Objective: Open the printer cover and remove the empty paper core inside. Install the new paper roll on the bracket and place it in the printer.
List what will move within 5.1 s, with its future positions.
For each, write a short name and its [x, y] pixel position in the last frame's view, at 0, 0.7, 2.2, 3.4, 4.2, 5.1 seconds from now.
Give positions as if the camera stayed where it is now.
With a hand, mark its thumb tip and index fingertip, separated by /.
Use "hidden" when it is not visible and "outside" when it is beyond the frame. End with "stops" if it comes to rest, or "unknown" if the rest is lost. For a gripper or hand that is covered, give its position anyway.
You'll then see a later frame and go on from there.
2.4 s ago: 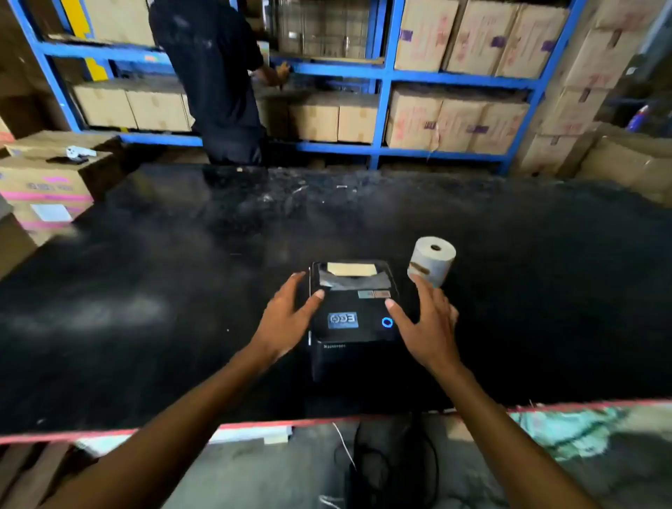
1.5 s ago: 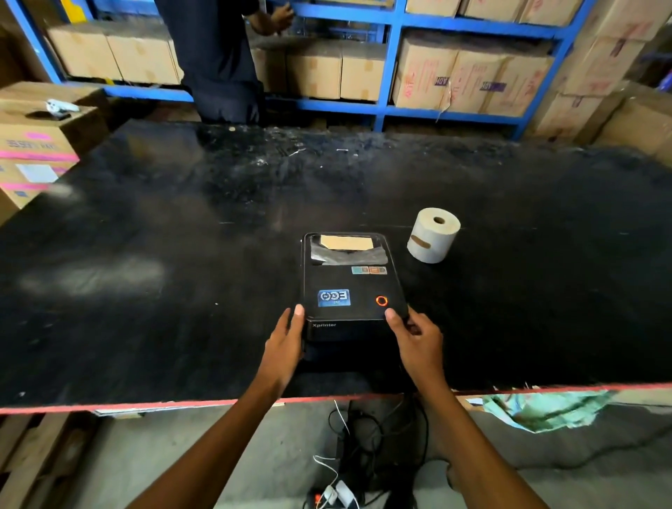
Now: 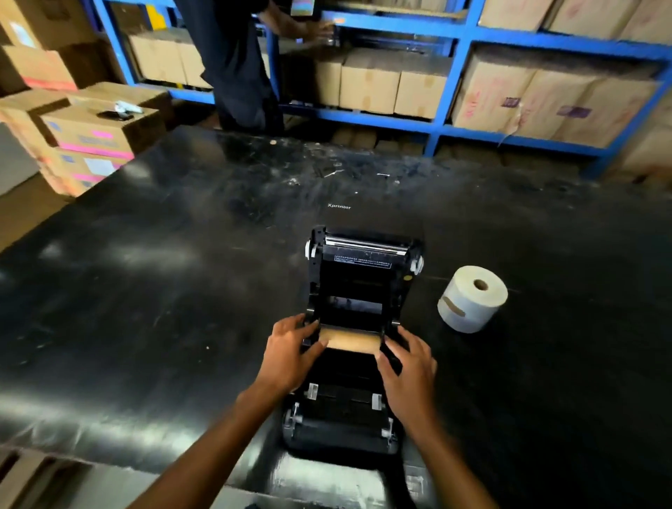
empty brown cardboard core: [350, 340] [415, 335] [485, 375] [485, 415] stops
white paper roll: [471, 299] [471, 299] [471, 299] [475, 306] [547, 374] [534, 407]
black roll spindle: [384, 342] [455, 343] [531, 436] [506, 447] [506, 447] hidden
black spindle end plate: [318, 332] [380, 308] [447, 372] [459, 377] hidden hidden
brown tape strip: [453, 306] [453, 306] [453, 306] [459, 317] [560, 373] [633, 465]
left hand: [323, 341]/[315, 326] [385, 326]/[383, 305] [469, 377]/[462, 362] [460, 329]/[472, 344] [544, 346]/[542, 365] [536, 383]/[523, 397]
right hand: [378, 356]/[381, 341] [445, 342]/[462, 324] [550, 422]/[549, 415] [469, 313]/[484, 291] [584, 391]/[564, 387] [627, 442]/[641, 454]

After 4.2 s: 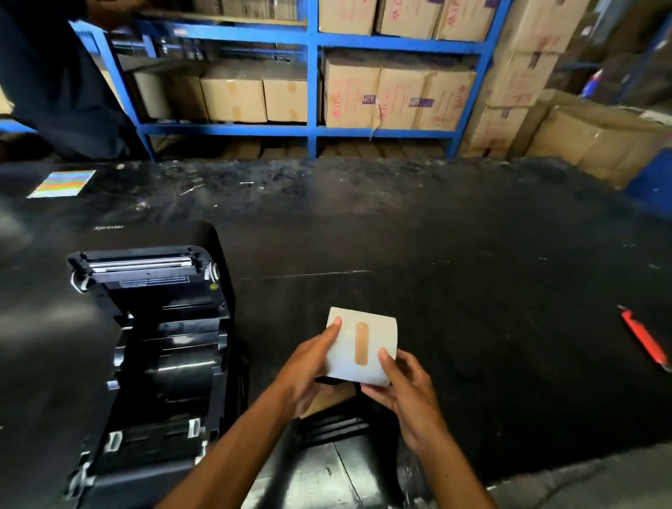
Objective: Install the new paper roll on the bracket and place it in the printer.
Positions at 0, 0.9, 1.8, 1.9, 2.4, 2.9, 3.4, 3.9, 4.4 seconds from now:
white paper roll: [360, 346] [341, 383] [322, 400] [324, 399] [310, 376] [297, 354] [297, 343] [313, 345] [332, 334]
black roll spindle: [338, 428] hidden hidden [353, 446] [380, 400] [389, 348] [380, 343] [370, 340] hidden
brown tape strip: [361, 343] [390, 411] [398, 431] [398, 432] [401, 440] stops
left hand: [342, 321]/[355, 339] [326, 361]/[330, 376] [298, 398]/[310, 399] [302, 401]/[313, 398] [283, 384]/[297, 378] [266, 361]/[278, 349] [266, 350]/[273, 328] [291, 351]/[288, 325] [311, 339]/[304, 313]
right hand: [379, 354]/[377, 353] [400, 392]/[406, 400] [367, 414]/[378, 415] [359, 417]/[372, 419] [402, 380]/[410, 378] [430, 341]/[435, 336] [404, 328]/[419, 316] [373, 330]/[368, 304] [363, 316]/[361, 297]

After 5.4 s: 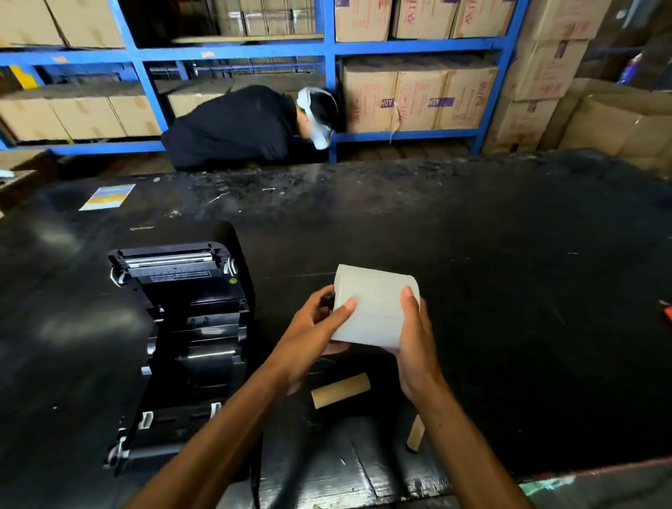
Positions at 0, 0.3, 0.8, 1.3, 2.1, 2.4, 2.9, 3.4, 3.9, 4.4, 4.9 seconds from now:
white paper roll: [375, 306] [390, 311] [388, 321] [356, 315] [254, 323] [203, 340] [160, 341] [175, 354] [184, 355] stops
black roll spindle: hidden [351, 301] [345, 313] [310, 307] hidden hidden hidden hidden hidden hidden hidden
black spindle end plate: hidden [322, 365] [313, 343] [297, 313] [202, 334] hidden hidden hidden hidden hidden hidden
left hand: [353, 299]/[346, 285] [324, 338]/[321, 328] [312, 352]/[304, 343] [299, 319]/[301, 299] [179, 339]/[212, 325] [169, 336]/[170, 356] [130, 344]/[137, 353] [152, 363]/[159, 354] [161, 365]/[166, 358] [159, 371]/[157, 372] [159, 379]/[154, 379]
right hand: [402, 289]/[394, 283] [426, 296]/[405, 293] [424, 304]/[404, 301] [386, 293]/[368, 294] [279, 300]/[281, 285] [225, 317]/[239, 296] [177, 328]/[198, 299] [187, 351]/[214, 323] [197, 355]/[219, 327] [203, 370]/[218, 352] [210, 384]/[217, 394]

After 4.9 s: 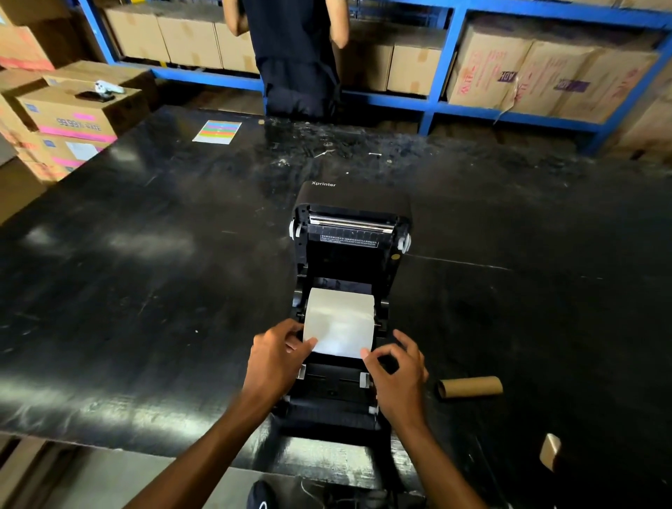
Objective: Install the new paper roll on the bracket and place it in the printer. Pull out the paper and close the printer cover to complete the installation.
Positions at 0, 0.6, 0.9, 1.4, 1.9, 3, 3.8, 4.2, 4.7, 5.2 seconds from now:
white paper roll: [340, 320] [339, 325] [338, 324] [339, 323] [339, 322] [338, 319] [334, 320] [326, 322] [325, 331] [342, 352]
left hand: [316, 337]/[308, 335] [313, 347]/[307, 360] [311, 349]/[302, 365] [309, 350]/[301, 362] [302, 352]/[294, 369] [301, 352]/[298, 365] [302, 354]/[289, 366] [305, 354]/[299, 363] [303, 352]/[296, 366] [316, 396]/[316, 374]
right hand: [360, 353]/[367, 365] [362, 366]/[362, 371] [362, 361]/[361, 365] [361, 362]/[361, 369] [362, 363]/[359, 370] [363, 365]/[360, 373] [359, 364]/[357, 373] [363, 361]/[360, 366] [348, 417]/[355, 401] [359, 399]/[358, 405]

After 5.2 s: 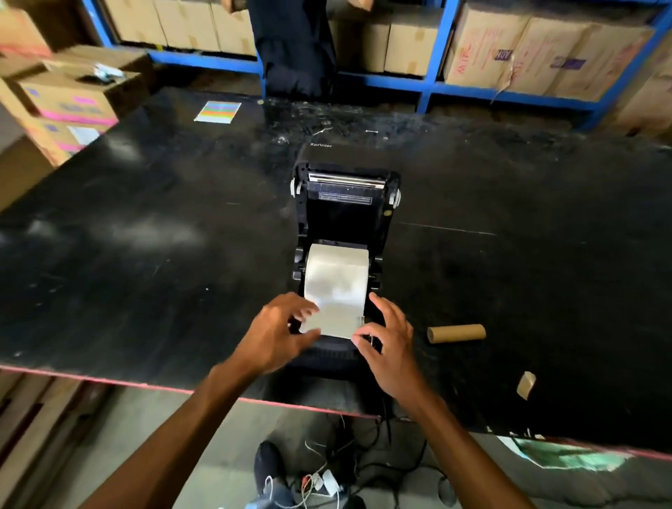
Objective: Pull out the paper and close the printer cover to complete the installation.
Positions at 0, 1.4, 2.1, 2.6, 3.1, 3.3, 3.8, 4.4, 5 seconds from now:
black label printer cover: [345, 193] [345, 193] [342, 192] [339, 205] [336, 271] [335, 277] [335, 287] stops
white paper roll: [337, 276] [339, 312] [334, 412] stops
left hand: [317, 332]/[316, 314] [290, 396]/[304, 393] [265, 323]/[284, 343] [262, 322]/[282, 343] [259, 300]/[273, 329] [267, 306]/[279, 328] [285, 319]/[281, 335] [284, 323]/[289, 343] [283, 325]/[288, 344]
right hand: [354, 336]/[354, 342] [343, 407]/[348, 410] [364, 166]/[373, 139] [377, 207]/[377, 205] [365, 321]/[404, 254] [362, 340]/[399, 271] [371, 331]/[378, 310] [372, 336]/[368, 325] [373, 336]/[370, 322]

